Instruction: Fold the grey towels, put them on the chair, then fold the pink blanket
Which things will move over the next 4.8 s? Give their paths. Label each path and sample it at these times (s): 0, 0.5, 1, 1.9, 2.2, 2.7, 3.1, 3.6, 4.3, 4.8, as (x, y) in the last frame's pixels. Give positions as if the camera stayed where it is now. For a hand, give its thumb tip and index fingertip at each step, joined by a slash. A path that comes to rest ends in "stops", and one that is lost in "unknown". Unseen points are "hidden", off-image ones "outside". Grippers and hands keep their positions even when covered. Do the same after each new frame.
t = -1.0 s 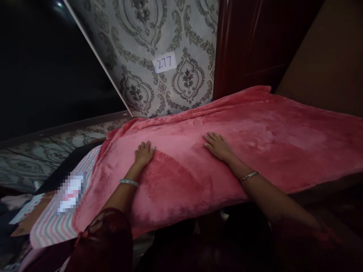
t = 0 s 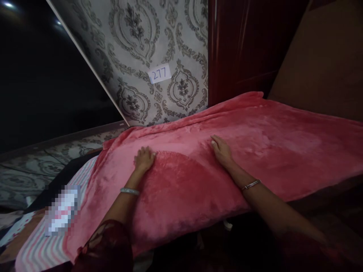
left hand: (159, 151)/(153, 146) (224, 184)/(223, 164) (179, 152)/(176, 143) (282, 246)/(293, 224) (203, 144)/(200, 135) (246, 149)/(242, 138) (280, 245)/(288, 238) (160, 159)/(159, 152) (147, 160)/(146, 154) (146, 160)/(145, 154)
right hand: (212, 141)/(208, 136) (241, 135)/(232, 133) (241, 136)/(233, 134) (273, 132)/(270, 136) (288, 131)/(281, 133) (291, 131)/(283, 132) (290, 131)/(283, 133) (275, 129)/(270, 135) (224, 167)/(221, 152) (195, 193)/(185, 175)

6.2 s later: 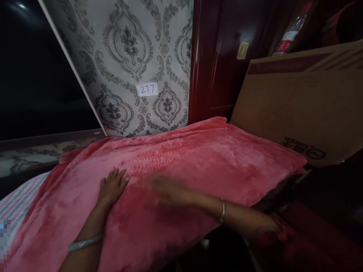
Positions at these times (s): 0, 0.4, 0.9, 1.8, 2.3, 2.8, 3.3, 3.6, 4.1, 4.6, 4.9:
left hand: (126, 178)/(124, 171) (125, 179)/(124, 171) (121, 176)/(121, 171) (104, 174)/(109, 170) (99, 175)/(105, 170) (87, 177)/(99, 171) (86, 176)/(98, 169) (71, 184)/(84, 175) (68, 188)/(79, 179) (104, 176)/(98, 168) (134, 183)/(133, 173)
right hand: (160, 185)/(152, 171) (206, 146)/(207, 142) (159, 167)/(158, 159) (191, 147)/(194, 142) (135, 175)/(133, 166) unknown

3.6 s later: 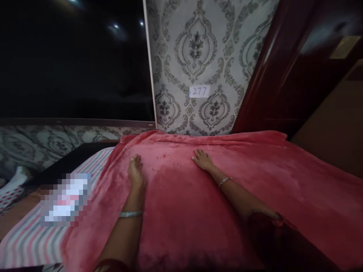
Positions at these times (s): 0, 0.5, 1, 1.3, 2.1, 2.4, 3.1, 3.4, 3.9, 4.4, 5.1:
left hand: (130, 159)/(138, 154) (127, 161)/(133, 156) (152, 160)/(147, 152) (173, 174)/(172, 164) (142, 185)/(136, 175) (182, 187)/(178, 172) (158, 207)/(152, 193) (161, 205)/(154, 191) (183, 208)/(177, 189) (178, 203)/(173, 186) (143, 195)/(141, 184)
right hand: (192, 157)/(194, 151) (151, 186)/(146, 173) (190, 241)/(175, 222) (203, 181)/(201, 168) (204, 183)/(201, 172) (204, 183)/(201, 172) (204, 183)/(201, 171) (204, 183)/(202, 171) (192, 203)/(189, 184) (205, 189)/(200, 175) (163, 226)/(159, 201)

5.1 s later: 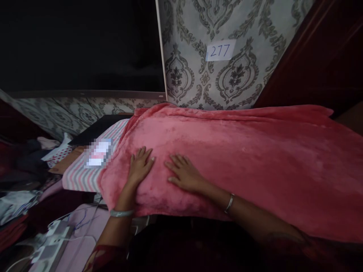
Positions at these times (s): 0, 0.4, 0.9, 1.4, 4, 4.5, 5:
pink fleece blanket: (234, 162) (234, 162) (234, 162) (234, 162) (234, 162) (222, 163) (220, 159)
left hand: (152, 157)/(151, 150) (134, 153)/(138, 146) (136, 155)/(137, 148) (136, 154)/(137, 147) (149, 162)/(150, 155) (127, 141)/(129, 138) (132, 131)/(133, 129)
right hand: (167, 181)/(165, 163) (165, 191)/(156, 175) (173, 155)/(173, 144) (178, 190)/(169, 175) (187, 229)/(172, 208) (207, 155)/(204, 148) (207, 144)/(204, 140)

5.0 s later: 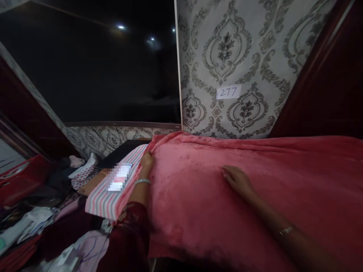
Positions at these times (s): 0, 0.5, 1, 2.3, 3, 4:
left hand: (152, 156)/(152, 154) (154, 158)/(155, 157) (149, 153)/(148, 151) (146, 152)/(148, 151) (155, 154)/(155, 150) (165, 154)/(166, 155)
right hand: (225, 174)/(221, 169) (223, 163)/(221, 159) (220, 167)/(219, 159) (222, 160)/(219, 161) stops

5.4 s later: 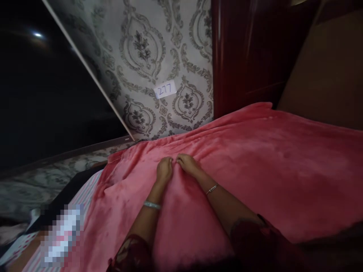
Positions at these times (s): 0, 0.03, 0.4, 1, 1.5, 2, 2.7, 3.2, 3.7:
pink fleece blanket: (204, 181) (202, 182) (200, 179) (202, 180) (204, 177) (204, 178) (204, 175) stops
left hand: (169, 160)/(172, 162) (169, 161)/(173, 163) (171, 162)/(171, 165) (164, 158)/(164, 161) (164, 158)/(163, 160) (165, 160)/(164, 166) stops
right hand: (178, 161)/(176, 163) (178, 161)/(176, 163) (184, 153)/(179, 153) (234, 145)/(228, 138) (233, 144)/(228, 145) (240, 138)/(235, 140) (239, 141)/(233, 141) (278, 136)/(266, 128) (289, 130)/(280, 129)

